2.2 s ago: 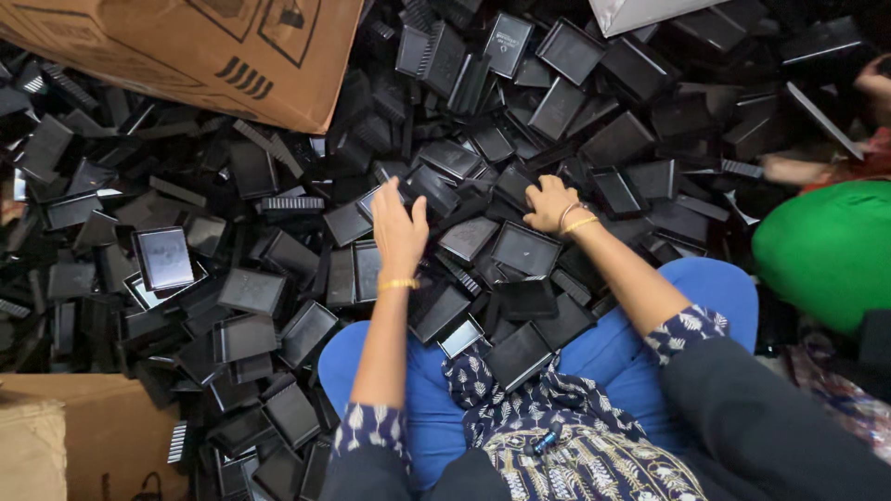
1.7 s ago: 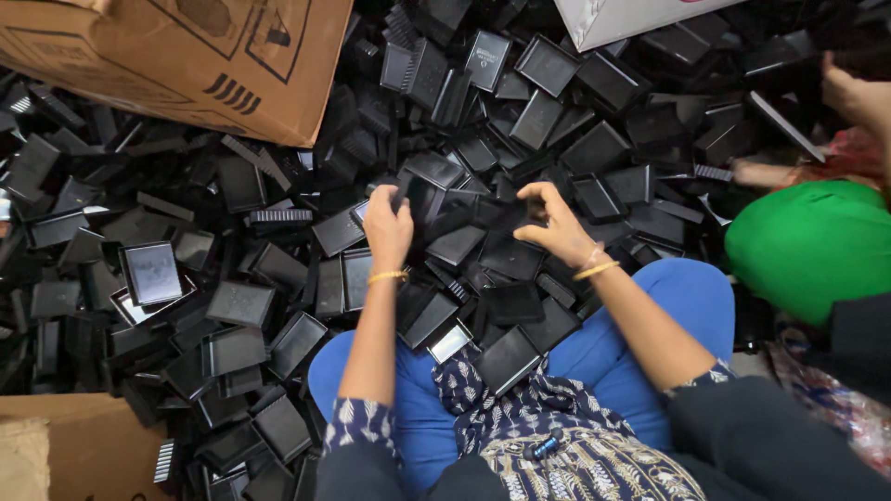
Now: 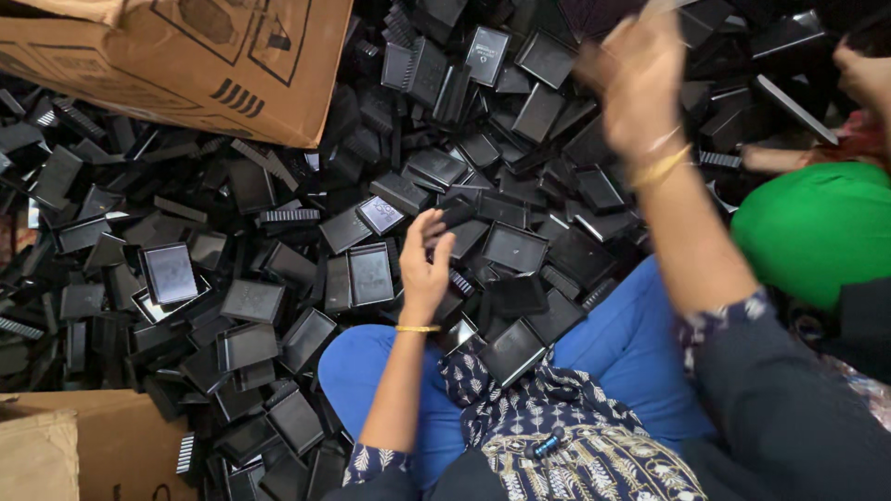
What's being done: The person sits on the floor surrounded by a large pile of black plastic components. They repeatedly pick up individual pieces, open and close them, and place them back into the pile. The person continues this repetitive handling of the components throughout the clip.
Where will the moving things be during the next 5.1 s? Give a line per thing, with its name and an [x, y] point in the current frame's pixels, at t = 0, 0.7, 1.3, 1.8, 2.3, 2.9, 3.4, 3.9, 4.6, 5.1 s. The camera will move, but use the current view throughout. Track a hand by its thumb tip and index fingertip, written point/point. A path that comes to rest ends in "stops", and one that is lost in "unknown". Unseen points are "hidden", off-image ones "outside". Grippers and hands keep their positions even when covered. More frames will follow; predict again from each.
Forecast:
black plastic case half: [515, 248] [502, 249] [498, 227] [495, 219] [499, 231] [503, 102] hidden hidden hidden hidden
black plastic case half: hidden hidden [453, 226] [451, 214] [485, 237] [493, 108] hidden hidden hidden hidden
black plastic case half: hidden hidden hidden hidden hidden hidden hidden [555, 165] [576, 210] [544, 250]
black plastic case half: hidden hidden hidden hidden hidden hidden hidden hidden [363, 193] [399, 178]
left hand: [451, 237]/[435, 213] [477, 206]/[479, 194] [452, 237]/[444, 221] [463, 231]/[454, 199] [498, 267]/[487, 221] [458, 248]/[436, 216] [449, 263]/[444, 246] [444, 205]/[438, 190] [410, 202]/[384, 184] [414, 198]/[391, 170]
right hand: [595, 44]/[609, 18] [520, 279]/[512, 233] [504, 247]/[505, 205] [504, 250]/[504, 193] [505, 241]/[504, 182] [543, 128]/[562, 101] [567, 165]/[592, 116] [563, 165]/[556, 138] [612, 163]/[574, 172] [564, 220]/[538, 207]

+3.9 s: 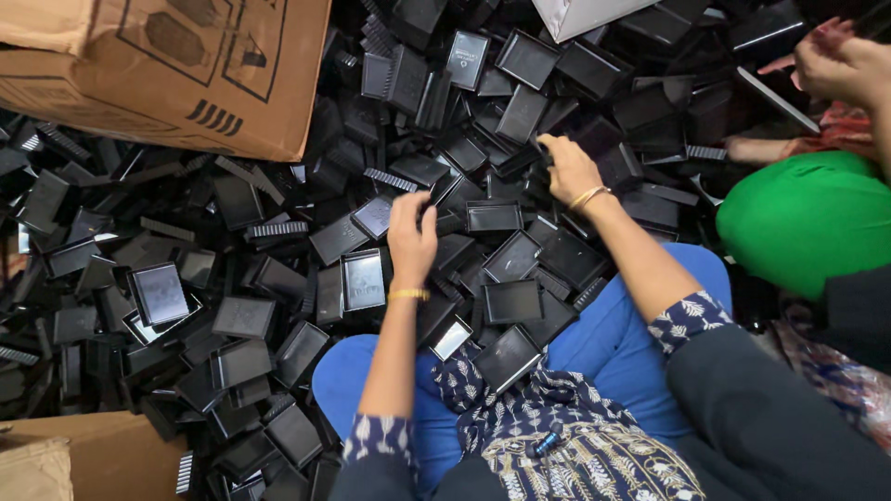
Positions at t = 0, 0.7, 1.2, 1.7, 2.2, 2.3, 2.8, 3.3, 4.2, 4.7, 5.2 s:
black plastic case half: [543, 164] [566, 208] [535, 250] [508, 275] [477, 290] [469, 292] hidden hidden hidden hidden hidden
black plastic case half: hidden [354, 201] [388, 184] [491, 284] [481, 298] [474, 300] hidden hidden hidden hidden hidden
left hand: [433, 209]/[427, 195] [401, 207]/[374, 191] [403, 204]/[379, 177] [507, 320]/[493, 270] [469, 324]/[451, 295] [465, 326]/[442, 297] [371, 367]/[340, 356] [358, 453]/[358, 486] [296, 219]/[300, 223] [223, 440]/[214, 446] outside
right hand: [551, 164]/[542, 137] [599, 160]/[562, 170] [553, 219]/[528, 207] [530, 270]/[514, 211] [511, 281]/[493, 259] [512, 275]/[496, 253] [579, 133]/[578, 103] [676, 352]/[678, 343] [501, 139]/[519, 115] [509, 216]/[499, 186] [472, 257]/[454, 242]

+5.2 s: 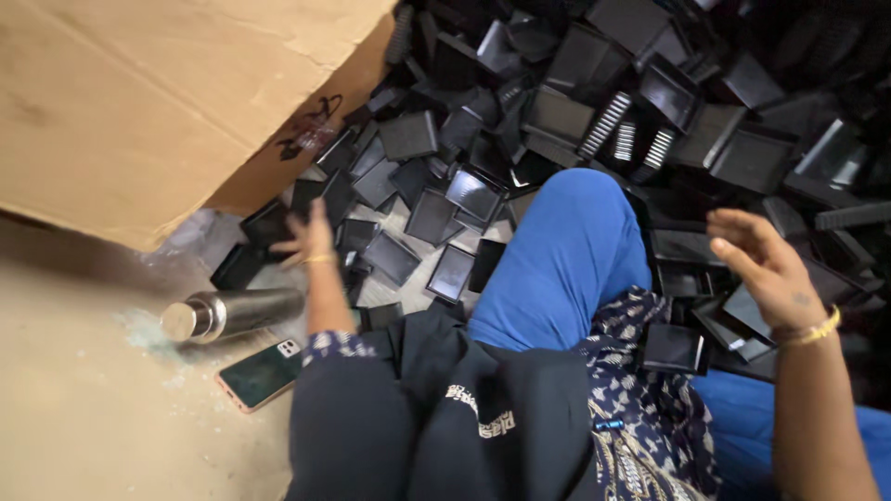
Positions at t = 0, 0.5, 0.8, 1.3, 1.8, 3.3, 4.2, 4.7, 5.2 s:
bunch of black plastic case halves: hidden hidden hidden hidden hidden hidden [429, 187] [422, 190] [427, 213]
left hand: [315, 191]/[285, 211] [567, 50]/[525, 59] [658, 146]/[654, 89] [374, 188]/[311, 163] [400, 200]/[369, 179] [589, 156]/[582, 78] [433, 195]/[385, 188] [437, 190]/[389, 196] [405, 201]/[415, 202]
right hand: [718, 247]/[718, 218] [706, 251]/[701, 226] [703, 258]/[700, 233] [692, 265]/[690, 247] [689, 266]/[687, 248] [677, 260]/[679, 244] [659, 255]/[666, 239] [654, 260]/[658, 246] [642, 257]/[647, 243]

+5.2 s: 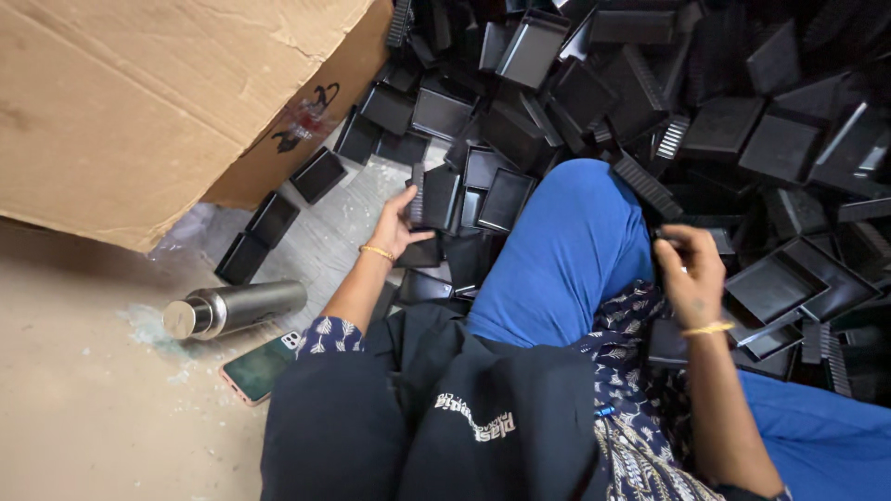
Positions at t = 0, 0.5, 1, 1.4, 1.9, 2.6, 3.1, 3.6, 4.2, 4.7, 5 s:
bunch of black plastic case halves: [433, 198] [458, 187] [672, 95] hidden hidden hidden hidden hidden hidden hidden hidden
black plastic tray: [273, 218] [273, 218] [273, 218] [273, 218] [274, 212] [300, 202] [389, 137] hidden hidden hidden hidden
black plastic tray: [242, 259] [242, 259] [242, 259] [242, 259] [242, 259] [268, 243] [382, 145] hidden hidden hidden hidden
ribbed black plastic case half: hidden hidden hidden hidden hidden hidden hidden [833, 244] [832, 339] [707, 308] [722, 312]
black plastic case half: hidden hidden hidden hidden hidden hidden hidden hidden [694, 138] [692, 300] [710, 302]
left hand: [410, 186]/[421, 187] [450, 161]/[469, 164] [702, 39]/outside outside [309, 201]/[258, 196] [332, 186]/[306, 198] [414, 112]/[405, 116] [685, 90]/[693, 76] [692, 162]/[694, 155] [673, 324]/[712, 317] [691, 330]/[716, 307]
right hand: [653, 243]/[658, 229] [492, 246]/[461, 183] [716, 125]/[729, 36] outside [865, 274]/outside [877, 276]/outside [845, 269]/[882, 259] [788, 259]/[811, 258] [848, 375]/[855, 356] [719, 326]/[713, 286] [730, 331]/[749, 292]

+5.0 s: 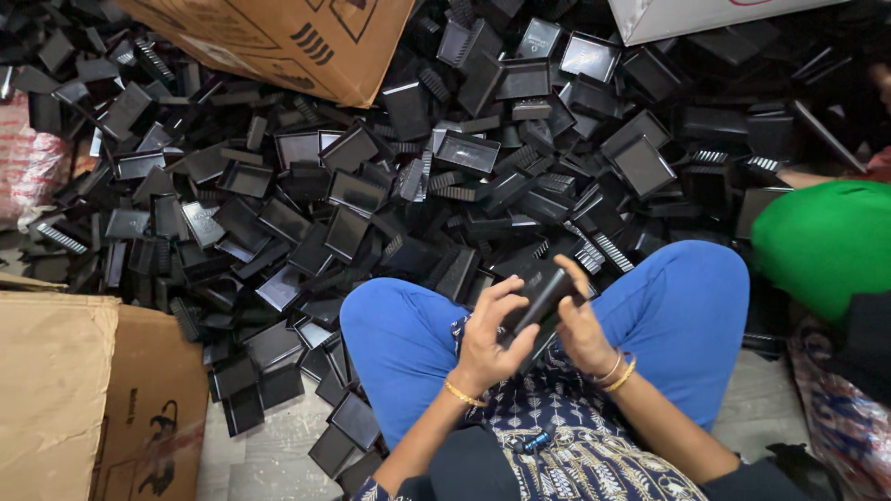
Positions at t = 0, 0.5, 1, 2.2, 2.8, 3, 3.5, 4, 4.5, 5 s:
ribbed black plastic case half: hidden hidden hidden hidden [505, 203] [524, 259] [544, 274] [562, 259] [554, 254] [538, 258]
black plastic case half: [645, 167] [645, 167] [645, 167] [645, 167] [618, 170] [556, 278] [558, 277] [567, 264] [557, 263] [538, 264]
left hand: [535, 328]/[527, 302] [543, 350]/[546, 307] [516, 313]/[499, 274] [498, 284]/[496, 265] [506, 238]/[503, 221] [518, 267]/[513, 230] [549, 310]/[541, 262] [544, 298]/[535, 258] [520, 292]/[511, 247] [494, 268]/[495, 249]
right hand: [565, 299]/[556, 262] [575, 309]/[557, 256] [584, 269]/[580, 248] [669, 240]/[679, 202] [602, 207]/[617, 151] [560, 277]/[542, 242] [555, 302]/[567, 236] [584, 260]/[581, 220] [579, 262]/[582, 240] [550, 282]/[563, 251]

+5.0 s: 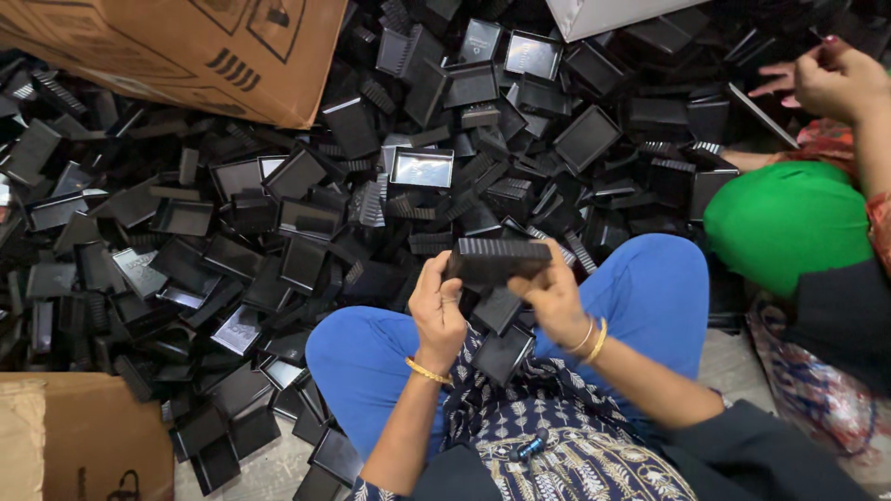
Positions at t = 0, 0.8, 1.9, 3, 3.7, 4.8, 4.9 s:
ribbed black plastic case half: [500, 259] [524, 195] hidden hidden hidden hidden hidden
black plastic case half: [500, 267] [531, 199] hidden hidden hidden hidden hidden
ribbed black plastic case half: hidden hidden hidden [462, 232] [502, 250] hidden hidden
black plastic case half: hidden hidden hidden [565, 219] [515, 244] hidden hidden
left hand: [457, 276]/[455, 256] [474, 284]/[449, 251] [458, 277]/[451, 258] [471, 257]/[452, 225] [523, 287]/[503, 238] [461, 265]/[440, 236] [465, 269]/[448, 242]
right hand: [515, 280]/[524, 248] [542, 222]/[523, 211] [566, 103]/[575, 80] [539, 211]/[550, 208] [522, 274]/[510, 198] unknown

